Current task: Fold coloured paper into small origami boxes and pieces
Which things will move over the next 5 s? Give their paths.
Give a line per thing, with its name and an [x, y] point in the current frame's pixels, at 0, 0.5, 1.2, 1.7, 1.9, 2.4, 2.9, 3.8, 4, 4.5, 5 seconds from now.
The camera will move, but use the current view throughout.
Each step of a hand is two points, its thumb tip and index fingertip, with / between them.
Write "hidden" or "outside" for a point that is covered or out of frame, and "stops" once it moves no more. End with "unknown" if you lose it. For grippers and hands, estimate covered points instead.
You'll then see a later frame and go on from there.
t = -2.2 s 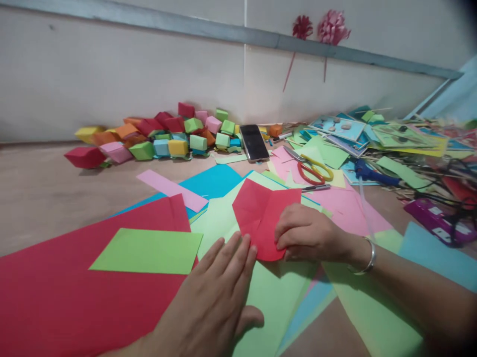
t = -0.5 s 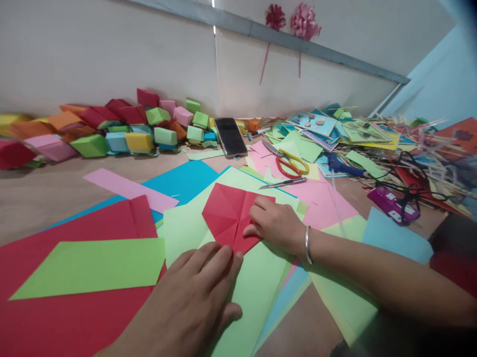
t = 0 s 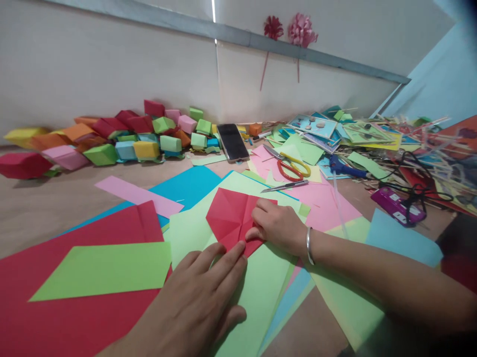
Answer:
small red origami paper: [238, 221] [239, 221] [239, 222] [241, 222] [241, 222] [239, 217] [226, 215] [236, 223] stops
left hand: [236, 294]/[250, 258] [240, 297]/[252, 250] [233, 296]/[247, 259] [229, 286]/[249, 259] [235, 289]/[246, 259] [254, 303]/[246, 251] [244, 279]/[231, 240] [235, 286]/[226, 259] [231, 274]/[225, 264] [222, 271]/[224, 273] [230, 275]/[234, 257]
right hand: [239, 230]/[257, 222] [239, 229]/[256, 221] [240, 248]/[255, 220] [272, 232]/[282, 214] [273, 232]/[279, 210] [270, 203]/[261, 189] [264, 217]/[265, 226] [246, 228]/[256, 231] [242, 229]/[255, 230] stops

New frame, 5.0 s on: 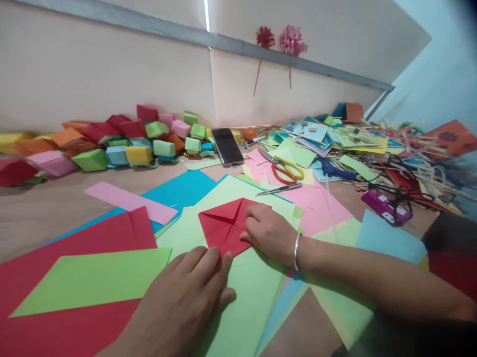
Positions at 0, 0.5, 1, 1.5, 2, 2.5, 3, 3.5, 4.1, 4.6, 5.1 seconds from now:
left hand: [224, 281]/[229, 262] [223, 280]/[227, 262] [223, 285]/[223, 264] [225, 286]/[225, 264] [220, 288]/[220, 262] [215, 273]/[222, 253] [223, 279]/[224, 261] [229, 288]/[228, 270] [234, 294]/[236, 271] [239, 294]/[241, 265] [238, 289]/[244, 262]
right hand: [237, 234]/[248, 233] [236, 232]/[248, 232] [239, 240]/[244, 246] [263, 247]/[266, 249] [277, 249]/[264, 237] [254, 255]/[258, 264] [262, 235]/[264, 240] [261, 248]/[265, 246] [241, 233]/[257, 232] stops

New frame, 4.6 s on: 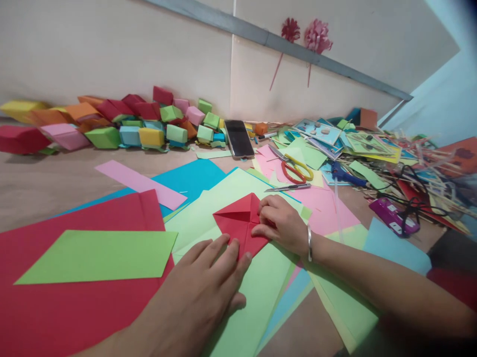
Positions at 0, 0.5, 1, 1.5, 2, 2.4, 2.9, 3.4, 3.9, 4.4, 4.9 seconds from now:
small red origami paper: [245, 223] [246, 222] [247, 221] [248, 220] [247, 222] [245, 223] [246, 226] [248, 227] [236, 229] [236, 234] [244, 212]
left hand: [243, 286]/[246, 258] [243, 281]/[250, 256] [242, 283]/[251, 253] [247, 288]/[253, 256] [259, 310]/[254, 250] [252, 325]/[249, 260] [242, 280]/[241, 273] [246, 280]/[242, 272] [217, 253]/[218, 264] [212, 240]/[211, 255] [196, 211]/[201, 212]
right hand: [248, 226]/[264, 228] [247, 227]/[266, 227] [252, 249]/[269, 221] [277, 231]/[282, 215] [272, 237]/[268, 240] [270, 241]/[263, 238] [268, 247]/[265, 246] [271, 244]/[275, 256] [260, 246]/[256, 249] [248, 247]/[258, 240] [276, 220]/[267, 222]

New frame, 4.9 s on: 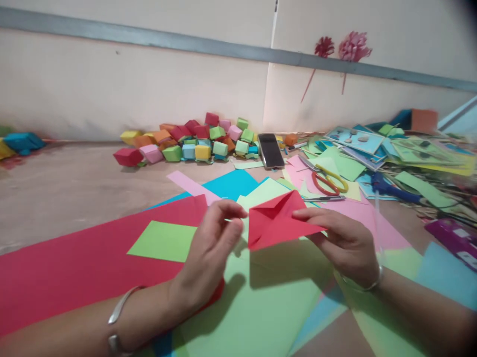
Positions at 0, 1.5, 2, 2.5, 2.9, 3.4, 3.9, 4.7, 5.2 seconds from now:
small red origami paper: [279, 220] [265, 246] [267, 250] [274, 239] [270, 232] [271, 232] [271, 231] [272, 236] [275, 247]
left hand: [242, 216]/[243, 217] [270, 240]/[266, 229] [279, 262]/[276, 243] [279, 258]/[271, 239] [277, 253]/[268, 239] [275, 245]/[273, 245] [281, 251]/[270, 244] [277, 243]/[272, 240] [261, 245]/[260, 234]
right hand: [309, 231]/[301, 232] [287, 262]/[291, 256] [291, 253]/[297, 255] [292, 241]/[304, 252] [293, 237]/[304, 244] [289, 238]/[305, 243] [290, 236]/[302, 237] [294, 235]/[292, 237] [303, 242]/[287, 237]

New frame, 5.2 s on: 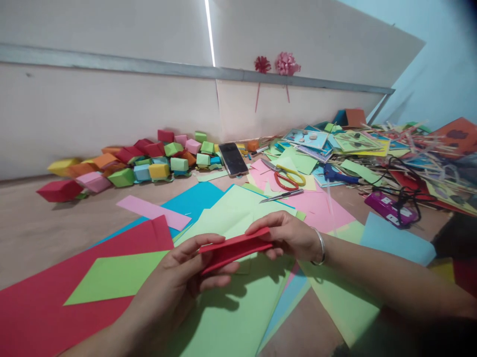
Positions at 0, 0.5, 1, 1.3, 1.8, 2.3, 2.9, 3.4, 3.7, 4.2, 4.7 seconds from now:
small red origami paper: [235, 250] [236, 241] [229, 243] [212, 239] [207, 231] [208, 233] [210, 236] [200, 272] [207, 282] [211, 284] [211, 286]
left hand: [221, 252]/[220, 242] [222, 246]/[221, 242] [220, 245]/[211, 220] [212, 242]/[223, 240] [208, 236]/[220, 227] [209, 237]/[221, 238] [212, 241]/[223, 242] [202, 247]/[201, 256] [200, 247]/[201, 258] [210, 245]/[203, 257] [214, 251]/[196, 240]
right hand: [257, 238]/[246, 237] [263, 233]/[255, 237] [253, 254]/[251, 256] [233, 256]/[231, 253] [220, 227]/[207, 222] [216, 232]/[220, 236] [210, 242]/[226, 241] [207, 253]/[218, 259] [213, 249]/[205, 234] [210, 252]/[215, 246] [212, 257]/[213, 263]

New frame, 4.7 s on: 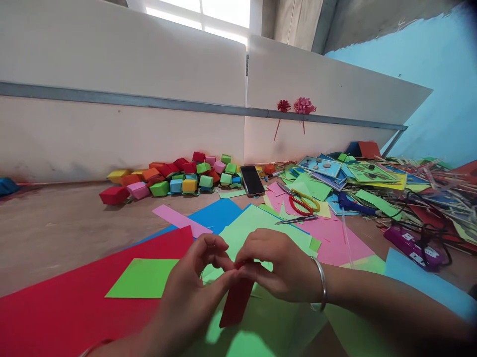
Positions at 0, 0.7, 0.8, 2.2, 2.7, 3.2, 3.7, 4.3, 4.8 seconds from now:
small red origami paper: [237, 297] [231, 230] [229, 236] [226, 248] [229, 241] [232, 251] [238, 250] [233, 249] [232, 252]
left hand: [239, 264]/[224, 251] [228, 237]/[217, 225] [231, 238]/[224, 228] [236, 256]/[236, 249] [230, 250]/[233, 243] [233, 251]/[238, 248] [231, 252]/[236, 251] [235, 260]/[236, 258] [244, 270]/[242, 270]
right hand: [240, 268]/[241, 274] [252, 221]/[259, 222] [250, 225]/[255, 228] [241, 256]/[244, 267] [253, 237]/[236, 233] [245, 249]/[242, 250] [249, 247]/[250, 264] [244, 245]/[239, 241] [235, 263]/[238, 264]

